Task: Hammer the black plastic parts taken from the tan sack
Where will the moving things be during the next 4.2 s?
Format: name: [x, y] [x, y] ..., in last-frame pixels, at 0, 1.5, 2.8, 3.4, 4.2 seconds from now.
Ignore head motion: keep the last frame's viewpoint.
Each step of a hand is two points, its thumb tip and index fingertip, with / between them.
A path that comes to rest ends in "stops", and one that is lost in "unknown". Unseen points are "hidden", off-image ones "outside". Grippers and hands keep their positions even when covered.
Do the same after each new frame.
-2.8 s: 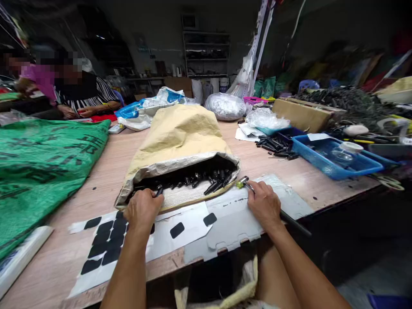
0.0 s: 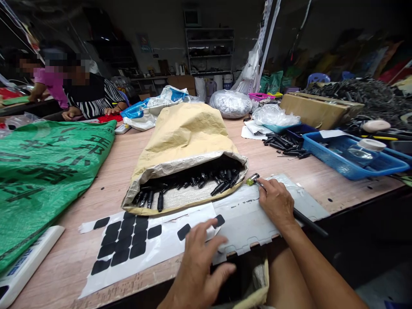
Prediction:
small hammer with yellow-green head: [259, 184] [259, 184] [224, 209] [255, 184] [256, 184]
black plastic part: [160, 200] [212, 209] [209, 211] [212, 210] [235, 277]
left hand: [227, 265]/[227, 241] [211, 214]/[213, 208] [213, 214]/[214, 210] [213, 210]/[214, 212] [235, 282]/[231, 273]
right hand: [262, 187]/[259, 181] [262, 188]/[258, 180] [235, 214]/[223, 205] [261, 188]/[256, 181] [258, 187]/[255, 181]

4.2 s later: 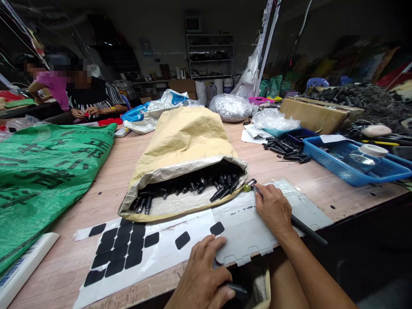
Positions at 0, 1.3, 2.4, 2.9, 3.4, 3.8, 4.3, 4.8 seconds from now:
small hammer with yellow-green head: [256, 189] [256, 189] [255, 189] [256, 188] [256, 189] [260, 188] [223, 208] [225, 210]
black plastic part: hidden hidden hidden [162, 193] [212, 214] stops
left hand: [235, 294]/[231, 285] [92, 184]/[94, 163] [154, 196]/[159, 185] [165, 195]/[167, 191] [218, 219]/[218, 212] [214, 219]/[215, 214] stops
right hand: [259, 192]/[256, 186] [259, 193]/[256, 186] [259, 193]/[256, 186] [259, 193]/[256, 186] [259, 193]/[256, 186] [263, 195]/[257, 184] [230, 218]/[219, 205] [235, 217]/[224, 207]

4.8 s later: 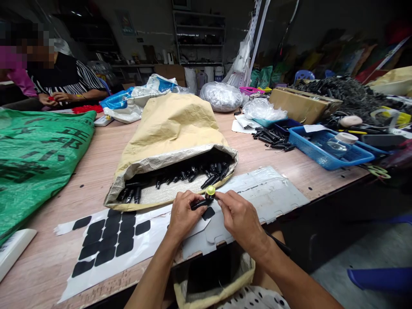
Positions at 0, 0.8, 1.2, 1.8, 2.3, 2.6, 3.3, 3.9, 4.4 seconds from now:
small hammer with yellow-green head: [215, 196] [241, 181] stops
black plastic part: [202, 203] [204, 199] [218, 229] hidden hidden hidden hidden hidden hidden
black plastic part: hidden hidden hidden hidden hidden hidden [171, 206] [172, 206] [204, 205]
left hand: [204, 205]/[204, 201] [202, 197]/[205, 204] [216, 226]/[218, 231] [157, 187]/[145, 178] [154, 168]/[133, 172] [154, 166]/[138, 171] unknown
right hand: [224, 201]/[213, 193] [246, 187]/[241, 180] stops

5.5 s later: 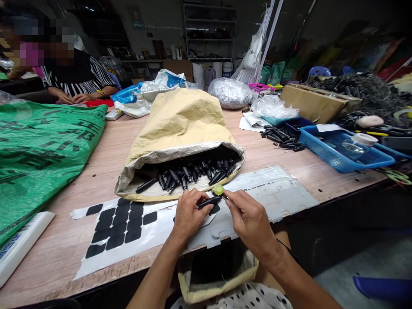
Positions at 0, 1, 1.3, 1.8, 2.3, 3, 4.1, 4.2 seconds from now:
small hammer with yellow-green head: [223, 196] [231, 191] [232, 191] [239, 189] [238, 189] [238, 190] [225, 194] [229, 191]
right hand: [230, 203]/[219, 192] [237, 196]/[228, 186] [238, 201]/[226, 189] [244, 195]/[234, 186] [243, 196]/[234, 187] [243, 196]/[235, 187] [233, 200]/[223, 190] [235, 198]/[225, 189]

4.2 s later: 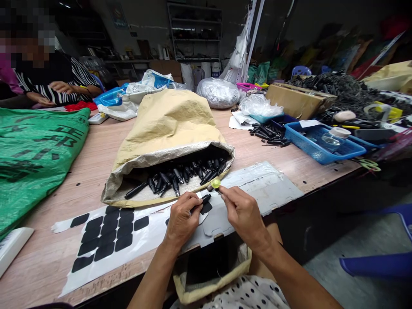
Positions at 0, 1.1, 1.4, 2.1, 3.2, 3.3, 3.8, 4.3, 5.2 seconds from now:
small hammer with yellow-green head: [220, 190] [243, 178] [243, 178] [222, 194] [232, 188] [237, 184] [241, 182] stops
black plastic part: [203, 200] [212, 216] [227, 268] [202, 206] [202, 206] [202, 206] [203, 207] hidden hidden
black plastic part: [176, 187] [176, 187] [176, 187] [176, 187] [176, 187] [176, 187] [176, 187] [176, 187] [202, 208]
left hand: [199, 203]/[205, 204] [207, 216]/[212, 216] [221, 268]/[229, 269] [200, 209]/[199, 191] [201, 211]/[196, 190] [201, 210]/[196, 190] [202, 209]/[202, 198] [215, 254]/[220, 245] [200, 210]/[198, 207]
right hand: [226, 196]/[216, 187] [248, 183]/[242, 176] [248, 183]/[243, 176] [228, 198]/[220, 189] [238, 193]/[230, 185] [243, 189]/[236, 181] [245, 187]/[241, 179] stops

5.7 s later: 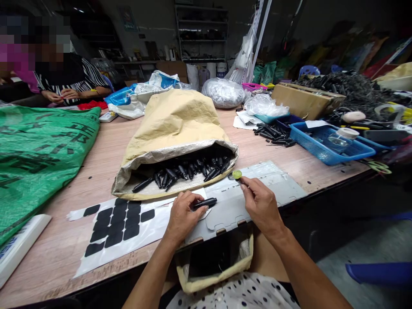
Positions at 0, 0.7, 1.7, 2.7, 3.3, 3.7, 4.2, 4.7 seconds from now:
small hammer with yellow-green head: [241, 180] [220, 193] [243, 178] [243, 177] [243, 177] [242, 177] [244, 176] [218, 193]
black plastic part: [143, 185] [143, 185] [143, 185] [143, 185] [139, 178] [206, 198] stops
left hand: [206, 206]/[205, 202] [205, 206]/[204, 202] [200, 196]/[198, 211] [194, 211]/[193, 206] [147, 177]/[145, 176] [206, 199]/[206, 195] [207, 202]/[207, 198] [206, 203]/[208, 198]
right hand: [244, 187]/[237, 179] [226, 201]/[215, 192] [248, 181]/[242, 175] [248, 181]/[242, 175] [248, 181]/[242, 175] [248, 182]/[242, 175] [248, 181]/[241, 174] [226, 198]/[215, 187]

